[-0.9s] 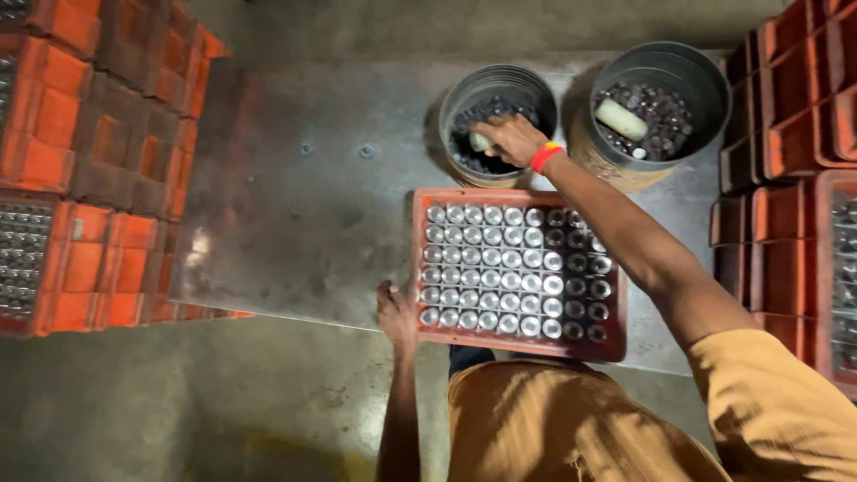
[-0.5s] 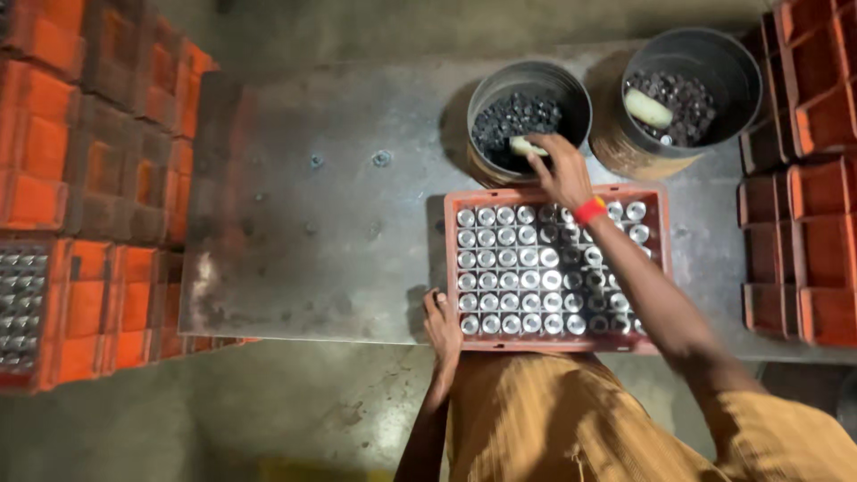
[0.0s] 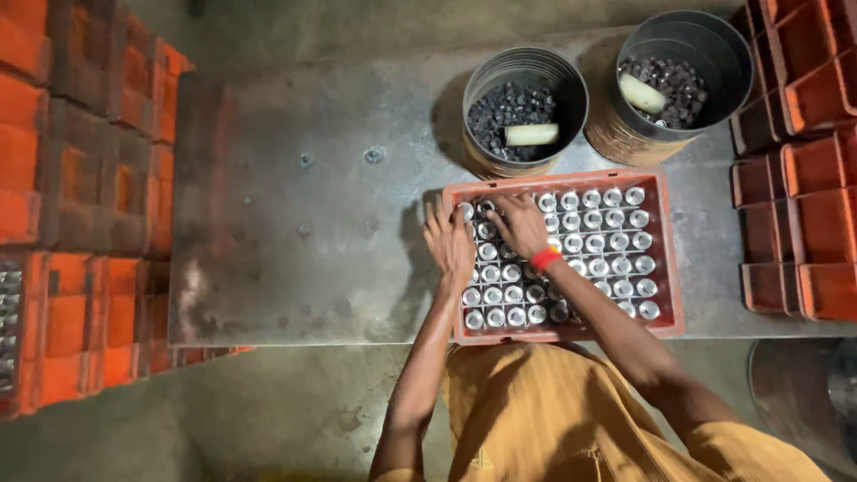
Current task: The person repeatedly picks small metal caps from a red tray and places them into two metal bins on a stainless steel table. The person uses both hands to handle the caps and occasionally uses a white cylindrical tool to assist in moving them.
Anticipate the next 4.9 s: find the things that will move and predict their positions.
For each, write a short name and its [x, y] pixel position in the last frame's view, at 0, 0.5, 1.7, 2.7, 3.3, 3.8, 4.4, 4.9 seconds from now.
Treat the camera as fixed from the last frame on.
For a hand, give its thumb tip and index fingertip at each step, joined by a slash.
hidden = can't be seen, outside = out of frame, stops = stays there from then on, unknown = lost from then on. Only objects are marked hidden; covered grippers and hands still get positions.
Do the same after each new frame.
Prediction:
shiny metal cylinder: [526, 203] [526, 203] [526, 203] [543, 216] [526, 202] stops
shiny metal cylinder: [548, 202] [548, 202] [548, 202] [548, 202] [548, 202] [526, 201] [541, 202] [544, 200]
left hand: [471, 224]/[460, 202] [472, 203]/[452, 185] [506, 209]/[484, 191] [503, 216]/[487, 211] [512, 208]/[512, 190] [540, 195]/[524, 183] [542, 213]/[545, 198] [588, 190]/[572, 174]
right hand: [488, 212]/[489, 197] [473, 209]/[474, 196] [516, 209]/[522, 199] [530, 219]/[546, 204] [571, 208]/[571, 194] [588, 200]/[592, 187] [593, 213]/[590, 194] [612, 198]/[616, 186]

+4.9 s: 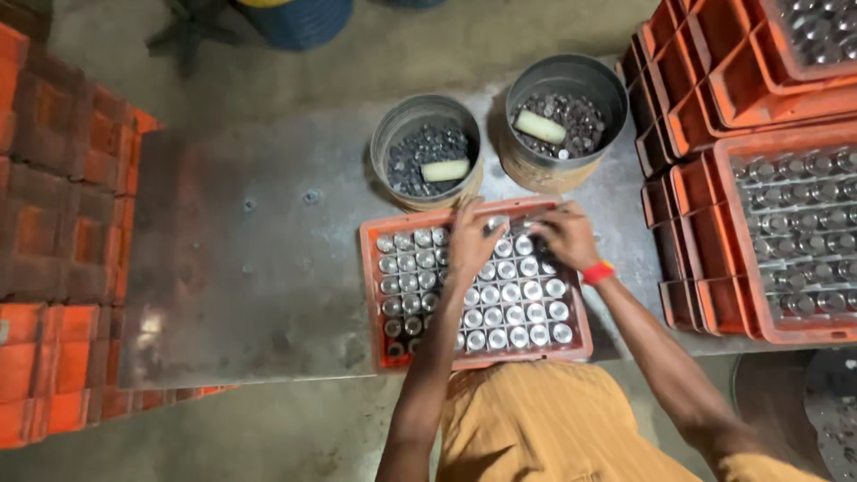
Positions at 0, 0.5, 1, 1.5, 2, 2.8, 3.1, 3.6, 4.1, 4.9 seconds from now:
shiny metal cylinder: [388, 264] [388, 264] [388, 264] [388, 264] [388, 264] [393, 289] [395, 262] stops
shiny metal cylinder: [407, 262] [407, 262] [407, 262] [407, 262] [407, 262] [452, 263] [414, 256] stops
left hand: [504, 221]/[490, 206] [497, 237]/[504, 214] [437, 262]/[437, 253] [406, 279]/[404, 273] [401, 271]/[387, 258] [396, 263]/[387, 251] [403, 285]/[406, 259] [408, 285]/[396, 272] [399, 291]/[390, 281] [409, 316]/[397, 299]
right hand: [530, 227]/[535, 215] [528, 242]/[522, 215] [543, 220]/[553, 205] [544, 238]/[553, 221] [425, 277]/[424, 264] [442, 244]/[447, 238] [433, 276]/[416, 256] [422, 289]/[422, 276] [433, 283]/[437, 270] [424, 310]/[427, 299]

